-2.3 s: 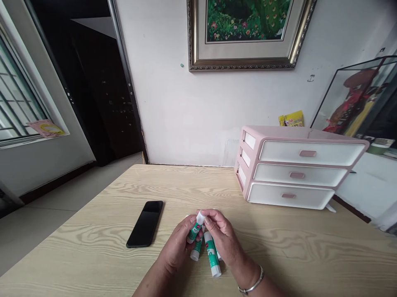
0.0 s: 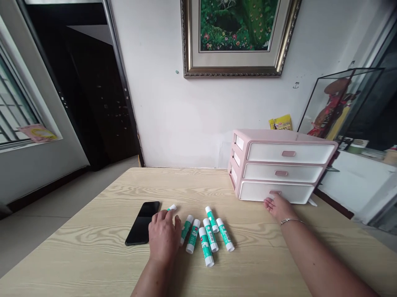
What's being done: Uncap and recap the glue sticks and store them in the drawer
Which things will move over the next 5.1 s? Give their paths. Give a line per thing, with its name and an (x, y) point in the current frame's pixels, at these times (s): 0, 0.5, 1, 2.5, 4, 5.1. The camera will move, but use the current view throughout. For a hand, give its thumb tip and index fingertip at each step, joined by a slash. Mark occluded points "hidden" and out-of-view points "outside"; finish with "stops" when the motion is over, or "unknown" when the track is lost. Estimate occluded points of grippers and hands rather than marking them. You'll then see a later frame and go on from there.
white plastic drawer with pink handle: (275, 193) (280, 197) (286, 201) (285, 206) stops
green and white glue stick: (169, 212) (169, 213) (169, 213) (172, 221) stops
green and white glue stick: (206, 247) (206, 247) (206, 247) (206, 247) (206, 247) (229, 201)
green and white glue stick: (210, 235) (210, 235) (210, 235) (210, 235) (210, 235) (232, 199)
green and white glue stick: (212, 219) (212, 219) (212, 219) (208, 214) hidden (253, 185)
green and white glue stick: (225, 234) (225, 234) (225, 234) (211, 210) hidden (261, 190)
left hand: (174, 217)/(175, 212) (167, 222)/(169, 212) (166, 221)/(168, 212) (167, 232)/(170, 220) (170, 231)/(172, 221) (170, 231)/(173, 222)

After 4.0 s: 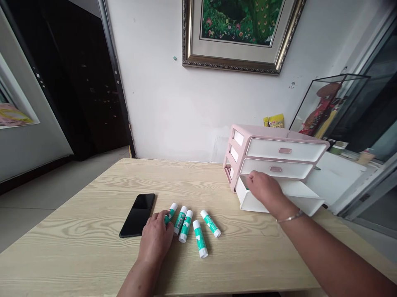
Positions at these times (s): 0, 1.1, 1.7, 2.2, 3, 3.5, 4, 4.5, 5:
green and white glue stick: (169, 214) (170, 214) (170, 214) (170, 215) (175, 218) (175, 217) (175, 217) (187, 230) (234, 191)
green and white glue stick: (180, 220) (180, 220) (180, 220) (180, 220) (194, 218) hidden hidden hidden hidden
green and white glue stick: (186, 225) (186, 225) (186, 225) (186, 225) (197, 221) hidden hidden hidden hidden
green and white glue stick: (200, 238) (226, 194) (261, 184) hidden hidden hidden hidden hidden hidden
green and white glue stick: (210, 224) (230, 192) (262, 187) hidden hidden hidden hidden hidden hidden
left hand: (166, 223)/(169, 214) (167, 223)/(169, 214) (168, 223)/(169, 214) (168, 224)/(170, 214) (173, 226)/(175, 217) (173, 225)/(174, 217) (172, 225)/(175, 218) (186, 232)/(185, 231) (185, 229)/(183, 231)

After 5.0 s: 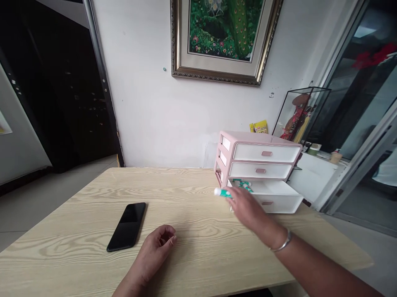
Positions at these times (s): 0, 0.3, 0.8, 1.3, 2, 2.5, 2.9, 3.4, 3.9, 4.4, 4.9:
white plastic drawer with pink handle: (267, 198) (267, 198) (265, 198) (258, 191) (254, 188) (257, 189) stops
green and white glue stick: (224, 194) (256, 185) hidden hidden hidden hidden hidden hidden hidden hidden hidden
left hand: (177, 236)/(175, 238) (176, 239)/(177, 242) (176, 240)/(177, 243) (175, 239)/(177, 244) (175, 240)/(177, 243) (176, 237)/(177, 241) (176, 239)/(179, 238) (171, 242)/(166, 192) (148, 274)/(139, 172) (142, 266)/(142, 179) (144, 268)/(143, 183)
right hand: (228, 199)/(223, 190) (259, 187)/(255, 184) (254, 205)/(257, 207) (248, 193)/(251, 197) (245, 189)/(247, 192) (227, 208)/(225, 209) (218, 222)/(214, 217) (219, 222)/(211, 190) (249, 222)/(241, 164) (241, 224)/(237, 170) (244, 226)/(242, 173)

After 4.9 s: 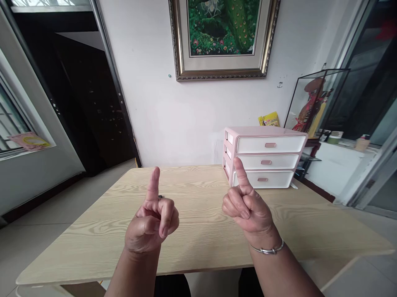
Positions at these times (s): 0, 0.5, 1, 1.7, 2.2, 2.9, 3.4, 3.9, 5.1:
white plastic drawer with pink handle: (263, 180) (263, 180) (263, 180) (263, 182) (264, 183) (275, 195) (272, 192) stops
left hand: (163, 225)/(158, 170) (167, 220)/(162, 172) (182, 216)/(185, 213) (185, 224)/(191, 224) stops
right hand: (236, 200)/(234, 161) (232, 195)/(227, 163) (243, 190)/(243, 185) unknown

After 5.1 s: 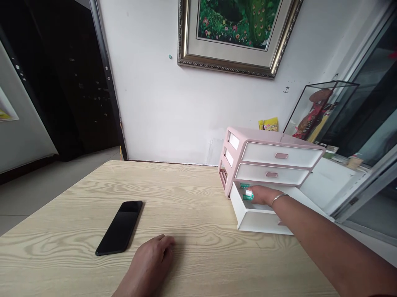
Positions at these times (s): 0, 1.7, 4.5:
green and white glue stick: hidden (173, 239) (161, 238)
green and white glue stick: hidden (185, 232) (174, 244)
left hand: (166, 246)/(175, 246) (170, 251)/(178, 225) (169, 237)/(168, 220)
right hand: (250, 198)/(250, 195) (175, 221)/(178, 214) (257, 201)/(248, 190)

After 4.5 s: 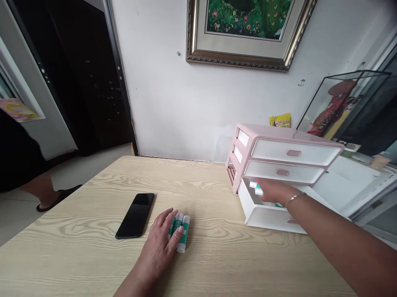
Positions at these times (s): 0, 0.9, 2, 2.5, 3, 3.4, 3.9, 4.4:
white plastic drawer with pink handle: (287, 212) (287, 212) (287, 212) (287, 212) (287, 212) (287, 212) (287, 212) (280, 200)
green and white glue stick: (259, 191) (202, 247) (212, 256) stops
green and white glue stick: (256, 186) (199, 218) (235, 213) stops
green and white glue stick: (274, 204) (274, 204) (273, 188) (270, 189) (275, 191) (248, 227) (223, 244) (223, 244)
left hand: (180, 227)/(178, 212) (169, 229)/(176, 216) (175, 235)/(176, 224) (174, 235)/(176, 223) (177, 233)/(178, 222) stops
right hand: (265, 198)/(256, 187) (190, 230)/(195, 216) (271, 189)/(273, 191) (262, 187)/(262, 184) (274, 191)/(277, 191) (238, 224)/(242, 227) (247, 227)/(243, 222) (262, 206)/(257, 201)

